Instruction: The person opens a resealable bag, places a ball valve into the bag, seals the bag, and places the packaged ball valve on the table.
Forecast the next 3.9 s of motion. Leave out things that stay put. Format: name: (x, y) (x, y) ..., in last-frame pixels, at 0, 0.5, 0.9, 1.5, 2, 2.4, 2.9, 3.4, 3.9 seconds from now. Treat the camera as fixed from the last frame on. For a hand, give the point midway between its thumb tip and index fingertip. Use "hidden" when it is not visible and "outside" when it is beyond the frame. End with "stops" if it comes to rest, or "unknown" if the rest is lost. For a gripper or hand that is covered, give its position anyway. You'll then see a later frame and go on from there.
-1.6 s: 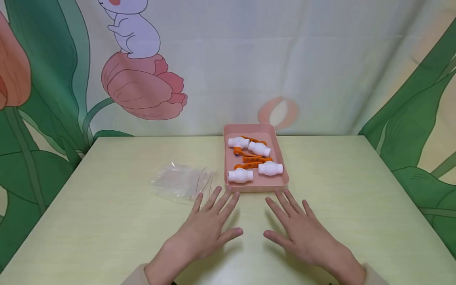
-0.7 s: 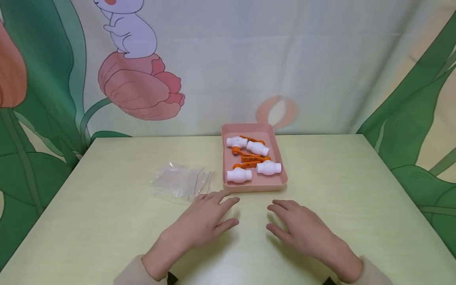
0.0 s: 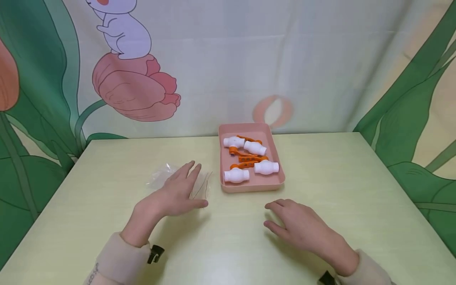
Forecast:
clear resealable bag: (173, 181) (173, 181) (173, 181) (182, 183) (182, 183) (183, 183) (183, 183) (187, 184) (198, 190)
left hand: (201, 177) (189, 176) (189, 177) (195, 177) (195, 178) (197, 177) (198, 176) (203, 178) (213, 185)
right hand: (257, 208) (257, 207) (256, 207) (256, 207) (256, 207) (254, 206) (253, 204) (251, 203) (249, 202)

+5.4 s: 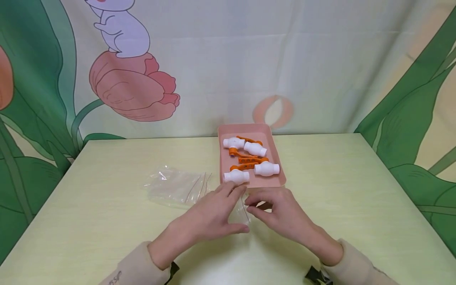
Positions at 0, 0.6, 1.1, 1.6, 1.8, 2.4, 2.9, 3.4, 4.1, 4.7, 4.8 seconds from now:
left hand: (241, 199) (244, 200) (240, 197) (233, 198) (230, 199) (231, 196) (227, 197) (224, 199) stops
right hand: (239, 201) (236, 202) (236, 199) (239, 200) (240, 199) (241, 197) (244, 186) (241, 175) (238, 171) stops

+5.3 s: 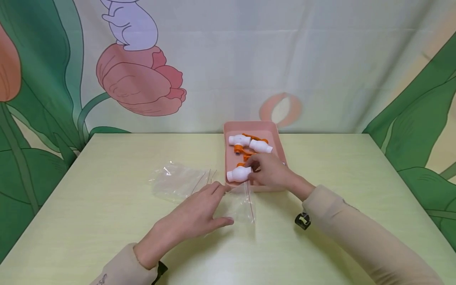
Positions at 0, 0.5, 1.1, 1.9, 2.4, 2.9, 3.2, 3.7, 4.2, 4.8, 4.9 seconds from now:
clear resealable bag: (232, 204) (227, 198) (220, 192) (220, 191) (225, 194) (227, 197) (226, 193) (224, 191) (227, 192) stops
white ball valve with orange handle: (241, 173) (247, 168) (258, 166) (252, 173) (247, 176) (243, 176) (243, 176) (244, 180) (240, 184) stops
left hand: (228, 198) (223, 192) (218, 185) (219, 183) (227, 181) (234, 182) (233, 178) (234, 177) (237, 179) (241, 179) (241, 178)
right hand: (240, 169) (246, 163) (258, 163) (254, 170) (249, 174) (246, 176) (245, 177) (246, 178) (243, 181) stops

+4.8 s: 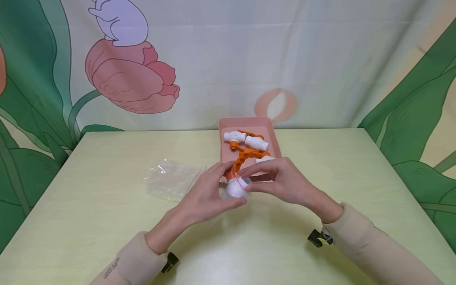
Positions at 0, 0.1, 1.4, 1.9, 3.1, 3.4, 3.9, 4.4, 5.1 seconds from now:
clear resealable bag: (224, 190) (225, 190) (227, 181) (228, 181) (237, 188) (235, 188) (237, 185) (237, 180) (240, 179)
white ball valve with orange handle: (235, 184) (235, 184) (231, 180) (228, 181) (237, 194) (235, 194) (239, 192) (239, 185) (241, 188)
left hand: (236, 177) (236, 176) (234, 169) (233, 168) (229, 164) (226, 162) (223, 160) stops
right hand: (237, 179) (237, 179) (236, 173) (235, 172) (237, 169) (239, 168) (243, 165) (245, 163) (240, 157)

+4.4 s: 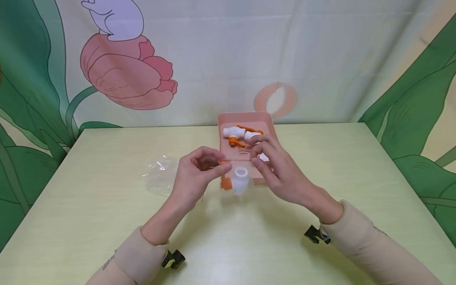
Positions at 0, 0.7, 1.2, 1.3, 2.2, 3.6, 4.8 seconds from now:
clear resealable bag: (236, 177) (239, 175) (239, 172) (239, 172) (243, 169) (241, 175) (245, 174)
white ball valve with orange handle: (238, 181) (241, 185) (242, 182) (241, 183) (247, 179) (242, 188) (248, 186)
right hand: (244, 159) (239, 154) (233, 182) (233, 183) (236, 181) (248, 160) (250, 157)

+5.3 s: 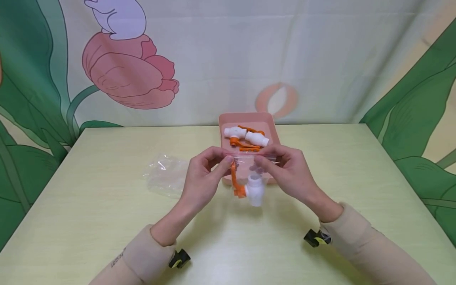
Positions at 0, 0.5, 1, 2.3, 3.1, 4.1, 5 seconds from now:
clear resealable bag: (249, 177) (250, 177) (247, 176) (247, 182) (247, 182) (246, 183) (241, 169)
white ball valve with orange handle: (252, 190) (253, 187) (250, 186) (248, 192) (249, 191) (249, 190) (244, 180)
left hand: (229, 157) (234, 159) (234, 159) (240, 164) (237, 168) (231, 167) (220, 155)
right hand: (248, 158) (248, 160) (246, 162) (242, 168) (245, 169) (252, 170) (258, 168)

